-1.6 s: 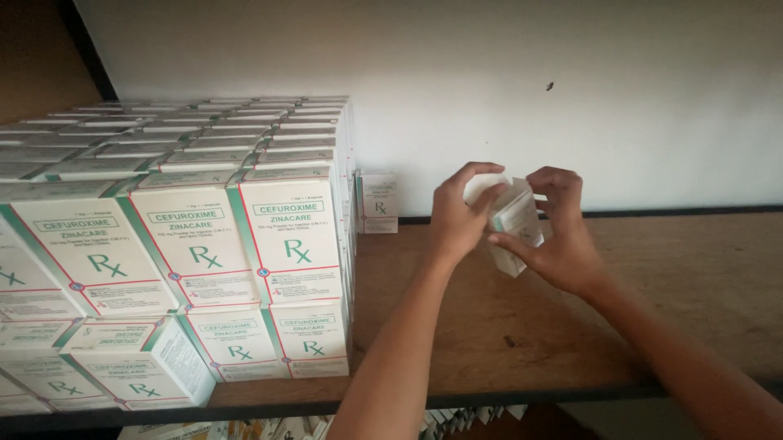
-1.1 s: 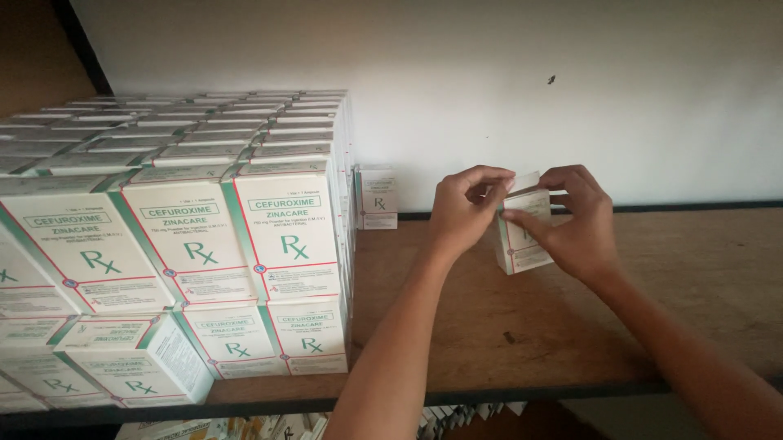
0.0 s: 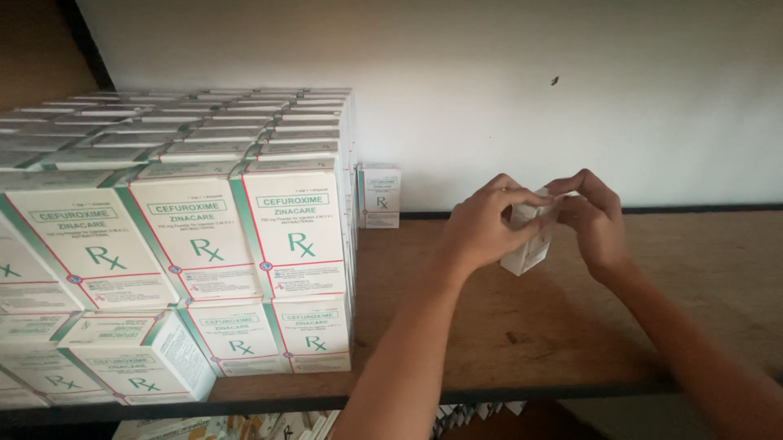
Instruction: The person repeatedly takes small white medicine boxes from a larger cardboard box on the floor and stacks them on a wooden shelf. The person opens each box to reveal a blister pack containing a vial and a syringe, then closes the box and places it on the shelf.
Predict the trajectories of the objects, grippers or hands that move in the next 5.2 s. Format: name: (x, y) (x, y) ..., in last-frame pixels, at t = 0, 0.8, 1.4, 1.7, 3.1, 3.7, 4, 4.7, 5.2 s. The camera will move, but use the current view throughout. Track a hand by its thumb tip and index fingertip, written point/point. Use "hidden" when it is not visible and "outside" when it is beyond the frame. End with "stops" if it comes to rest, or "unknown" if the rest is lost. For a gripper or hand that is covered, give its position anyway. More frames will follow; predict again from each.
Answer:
small white and green medicine box: (526, 237) hidden hidden (360, 206) (370, 217) stops
left hand: (546, 231)/(542, 209) (426, 202)/(422, 189) (397, 200)/(397, 190) (403, 212)/(385, 188) outside outside outside outside outside
right hand: (568, 205)/(558, 192) (409, 228)/(427, 195) (383, 241)/(398, 232) (389, 235)/(399, 233) outside outside outside outside outside

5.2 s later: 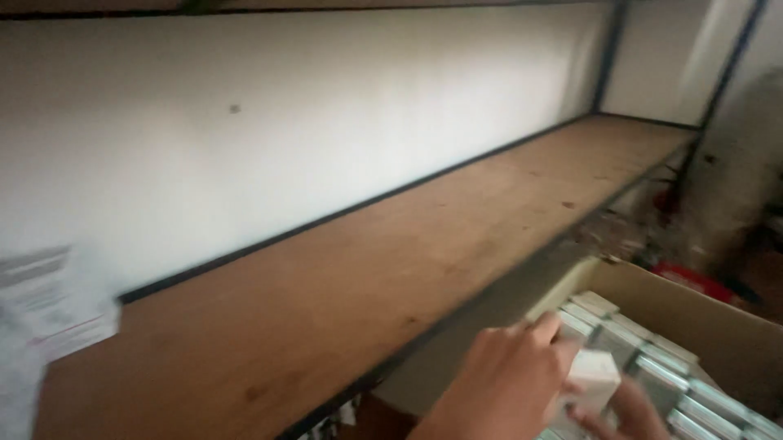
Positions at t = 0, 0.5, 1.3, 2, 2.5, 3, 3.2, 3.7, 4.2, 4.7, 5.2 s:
small white and green medicine box: (587, 385) (340, 186) (247, 254) (242, 263) (242, 254) (239, 247) (249, 246) (258, 259) (251, 259) stops
left hand: (565, 388)/(557, 362) (327, 176)/(330, 143) (220, 233)/(227, 208) (227, 271)/(226, 236) (204, 262)/(224, 234) (203, 259)/(220, 228) (203, 252)/(220, 234) (235, 260)/(233, 235) (235, 266)/(229, 233) (232, 262)/(225, 241) (230, 262)/(230, 242)
right hand: (568, 409)/(566, 372) (331, 232)/(351, 169) (264, 283)/(247, 212) (269, 291)/(248, 223) (264, 273)/(255, 241) (266, 273)/(248, 223) (263, 267)/(260, 238) (262, 250)/(263, 229) (273, 289)/(243, 230) (273, 289)/(245, 237) (264, 297)/(240, 242)

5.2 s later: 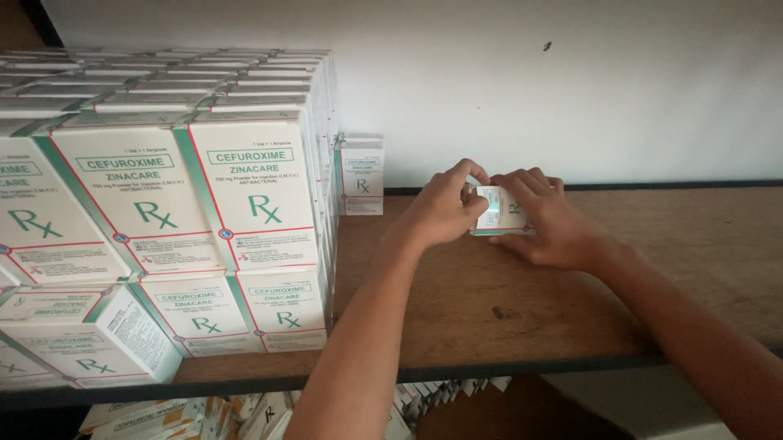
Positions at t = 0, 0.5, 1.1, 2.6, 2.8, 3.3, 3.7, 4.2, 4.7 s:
small white and green medicine box: (504, 210) (531, 205) (548, 201) (543, 216) (537, 227) (504, 197) stops
white plastic tray with vial and ampoule: hidden hidden hidden (474, 190) (470, 185) (515, 202) (539, 175) (489, 157) (486, 152)
folded white paper leaflet: hidden hidden hidden (453, 177) (447, 177) (500, 190) (464, 209) (469, 238) (469, 238)
left hand: (481, 203)/(483, 185) (496, 211)/(493, 177) (501, 202)/(493, 194) (449, 169)/(436, 173) (443, 168)/(430, 174) (483, 181)/(475, 183) (451, 179)/(445, 187) (459, 160)/(456, 162) (474, 180)/(470, 176)
right hand: (493, 244)/(491, 188) (511, 239)/(507, 178) (522, 231)/(532, 168) (527, 240)/(532, 187) (527, 242)/(532, 191) (522, 207)/(519, 199) (544, 179)/(544, 169) (492, 165)/(493, 154) (496, 163)/(491, 147)

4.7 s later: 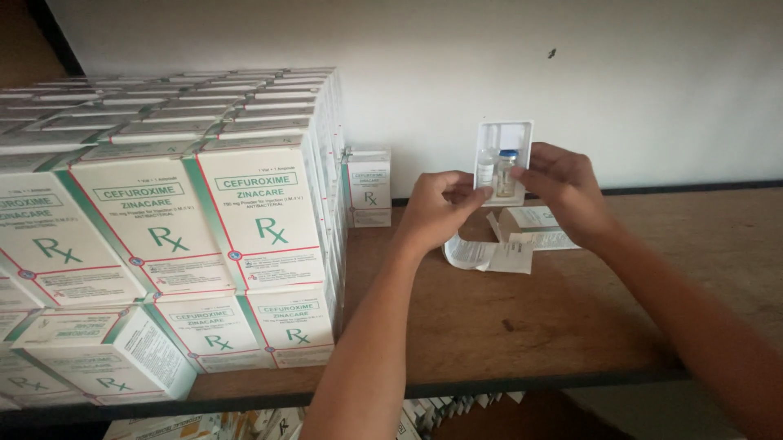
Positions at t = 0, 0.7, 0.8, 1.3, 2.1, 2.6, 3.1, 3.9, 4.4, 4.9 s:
white plastic tray with vial and ampoule: (503, 164) (497, 162) (499, 162) (501, 159) (514, 163) (485, 132) (471, 118) (473, 158) (472, 168) (476, 165)
folded white paper leaflet: (487, 254) (487, 254) (487, 254) (487, 254) (487, 254) (496, 251) (497, 242) (500, 190) (499, 185) (485, 163)
left hand: (491, 194)/(486, 189) (492, 193)/(477, 191) (492, 194)/(477, 192) (493, 190)/(483, 190) (501, 196)/(492, 193) (493, 167)/(488, 169) (487, 154)/(480, 149) (484, 171)/(470, 155) (488, 185)/(464, 153) (477, 179)/(478, 171)
right hand: (514, 175)/(507, 158) (510, 178)/(502, 160) (511, 178)/(503, 159) (503, 186)/(501, 161) (505, 196)/(513, 152) (484, 232)/(476, 201) (487, 213)/(485, 205) (524, 179)/(521, 165) (530, 187)/(501, 164) (507, 175)/(500, 175)

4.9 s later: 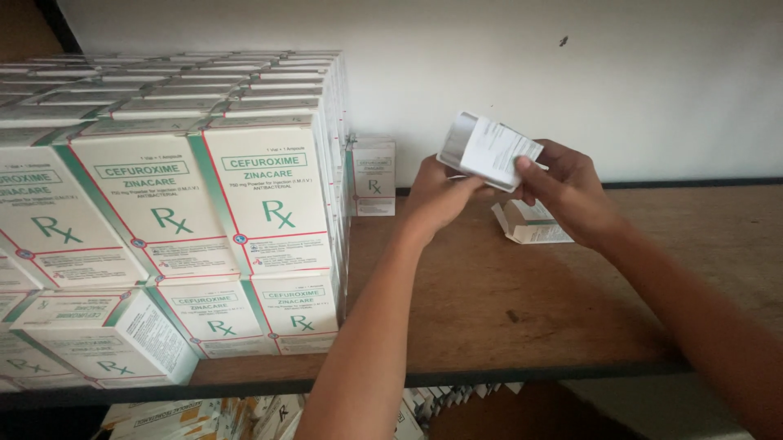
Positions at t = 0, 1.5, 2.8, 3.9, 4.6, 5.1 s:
small white and green medicine box: (538, 224) (542, 225) (538, 218) (544, 191) (523, 193) (518, 196)
white plastic tray with vial and ampoule: (485, 153) (476, 182) (487, 213) (502, 185) hidden hidden
folded white paper leaflet: (494, 150) (479, 175) (482, 204) (500, 184) hidden hidden
left hand: (486, 166)/(486, 160) (480, 178)/(471, 170) (484, 207)/(479, 215) (466, 151)/(479, 156) (510, 151)/(499, 140) (496, 158)/(507, 145)
right hand: (517, 163)/(509, 164) (512, 215)/(507, 211) (517, 248)/(507, 199) (512, 218)/(511, 156) (497, 195)/(544, 132) (511, 174)/(538, 146)

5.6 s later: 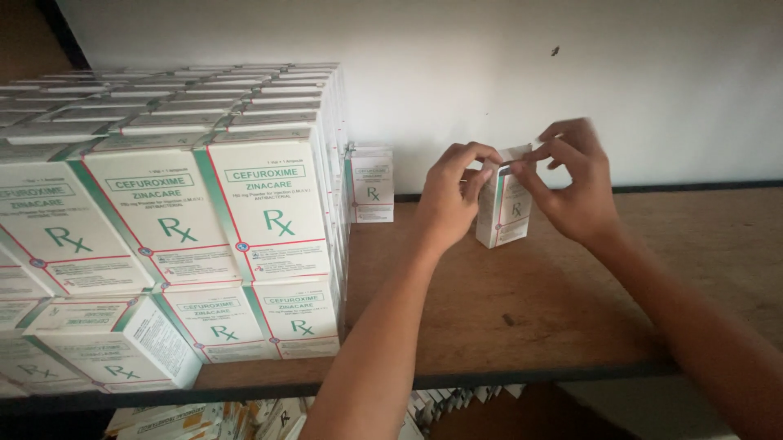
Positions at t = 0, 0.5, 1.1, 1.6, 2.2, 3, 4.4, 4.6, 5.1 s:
left hand: (492, 169)/(502, 161) (490, 171)/(508, 166) (504, 176)/(514, 167) (505, 184)/(522, 171) (505, 173)/(498, 157) (504, 169)/(505, 163) (505, 183)/(502, 180) (505, 183)/(504, 175) (498, 179)/(495, 179)
right hand: (517, 165)/(528, 159) (540, 178)/(524, 175) (564, 153)/(549, 153) (536, 154)/(540, 141) (531, 162)/(530, 155) (485, 207)/(532, 136) (487, 210)/(532, 127) (487, 206)/(532, 129) (483, 203)/(514, 151)

